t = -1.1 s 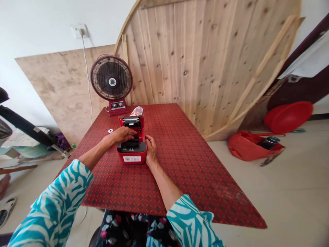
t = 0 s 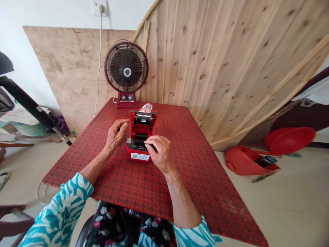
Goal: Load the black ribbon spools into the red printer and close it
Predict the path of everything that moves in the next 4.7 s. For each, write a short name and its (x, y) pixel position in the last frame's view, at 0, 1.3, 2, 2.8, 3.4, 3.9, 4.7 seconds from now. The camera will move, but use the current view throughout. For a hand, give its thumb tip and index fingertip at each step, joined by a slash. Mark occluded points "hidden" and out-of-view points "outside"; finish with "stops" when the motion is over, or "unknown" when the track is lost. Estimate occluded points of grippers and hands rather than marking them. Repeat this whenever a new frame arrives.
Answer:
left hand: (127, 124)/(129, 121) (132, 131)/(129, 123) (127, 129)/(131, 126) (129, 139)/(131, 129) (128, 140)/(131, 129) (131, 135)/(133, 127) (140, 136)/(144, 136)
right hand: (147, 143)/(145, 144) (154, 131)/(155, 127) (158, 136)/(155, 132) (158, 138)/(154, 135) (158, 138)/(154, 135) unknown

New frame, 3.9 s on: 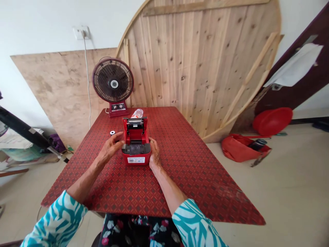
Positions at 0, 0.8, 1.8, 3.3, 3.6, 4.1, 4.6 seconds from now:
black ribbon spool with white core: hidden (137, 139) (103, 142) hidden (102, 140) stops
black ribbon spool with white core: (113, 134) (113, 134) (113, 134) (127, 137) (136, 135) (134, 140) (135, 136)
left hand: (126, 142)/(127, 134) (135, 142)/(138, 141) (103, 141)/(103, 138) (127, 139)/(129, 130) (137, 140)/(138, 133) (135, 141)/(138, 137) (136, 138)/(140, 134)

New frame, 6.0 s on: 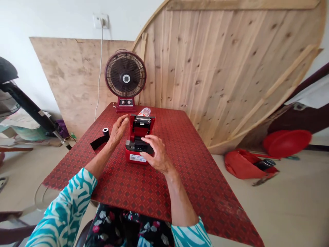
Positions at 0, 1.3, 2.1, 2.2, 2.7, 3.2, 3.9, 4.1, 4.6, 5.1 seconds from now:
left hand: (128, 119)/(128, 116) (131, 135)/(130, 125) (131, 135)/(129, 125) (131, 136)/(130, 125) (119, 125)/(119, 120) (99, 129)/(98, 126) (128, 141)/(129, 133) stops
right hand: (142, 152)/(142, 140) (140, 151)/(140, 153) (151, 136)/(152, 131) (151, 137)/(152, 131) (153, 138)/(154, 133) (155, 140)/(153, 138) stops

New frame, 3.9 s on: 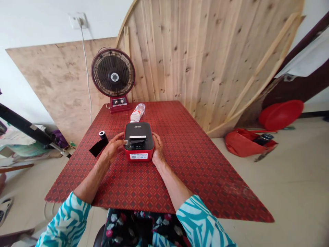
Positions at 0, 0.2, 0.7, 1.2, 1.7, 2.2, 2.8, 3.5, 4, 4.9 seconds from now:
black ribbon spool with white core: (103, 137) (103, 137) (103, 137) (103, 137) (103, 137) (103, 137) (103, 137) (103, 137) (103, 139) (137, 135)
black ribbon spool with white core: (138, 138) (138, 138) (138, 138) (138, 138) (136, 136) (136, 132) (114, 126) (116, 130) stops
left hand: (126, 142)/(126, 134) (126, 142)/(127, 134) (126, 143)/(128, 134) (126, 142)/(126, 134) (137, 135)/(139, 139) (136, 139)/(140, 135) (112, 126)/(114, 117) (105, 124)/(104, 123) (105, 140)/(104, 137) (136, 139)/(138, 134)

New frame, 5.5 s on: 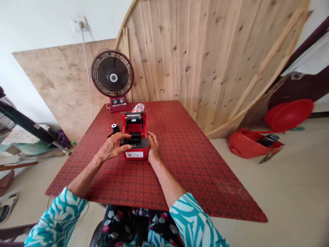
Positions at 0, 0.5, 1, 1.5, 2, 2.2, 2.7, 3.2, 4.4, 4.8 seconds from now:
left hand: (130, 144)/(130, 137) (130, 146)/(132, 146) (128, 152)/(131, 150) (129, 154)/(131, 150) (120, 134)/(121, 130) (124, 132)/(123, 127) (124, 134)/(123, 126) (111, 127)/(111, 124) (122, 140)/(122, 133) (122, 141)/(124, 134)
right hand: (149, 135)/(146, 133) (149, 136)/(147, 133) (151, 123)/(150, 122) (146, 125)/(146, 126) (146, 132)/(147, 129) (146, 132)/(147, 129) (147, 132)/(147, 129) (151, 134)/(150, 130) (150, 135)/(147, 134) (149, 135)/(147, 134)

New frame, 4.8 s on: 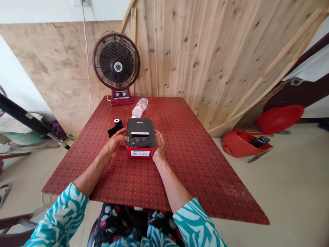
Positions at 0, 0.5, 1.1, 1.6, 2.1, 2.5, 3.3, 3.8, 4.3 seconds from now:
black ribbon spool with white core: (140, 134) (140, 134) (140, 134) (141, 131) (142, 130) (106, 115) (108, 129) stops
black ribbon spool with white core: (118, 124) (118, 124) (118, 124) (118, 124) (118, 124) (118, 124) (118, 126) (118, 123) (137, 130)
left hand: (127, 139)/(129, 130) (128, 139)/(127, 129) (129, 128)/(129, 123) (140, 132)/(142, 131) (140, 134)/(147, 129) (106, 117)/(105, 108) (115, 125)/(117, 121) (118, 123)/(118, 112) (140, 132)/(143, 128)

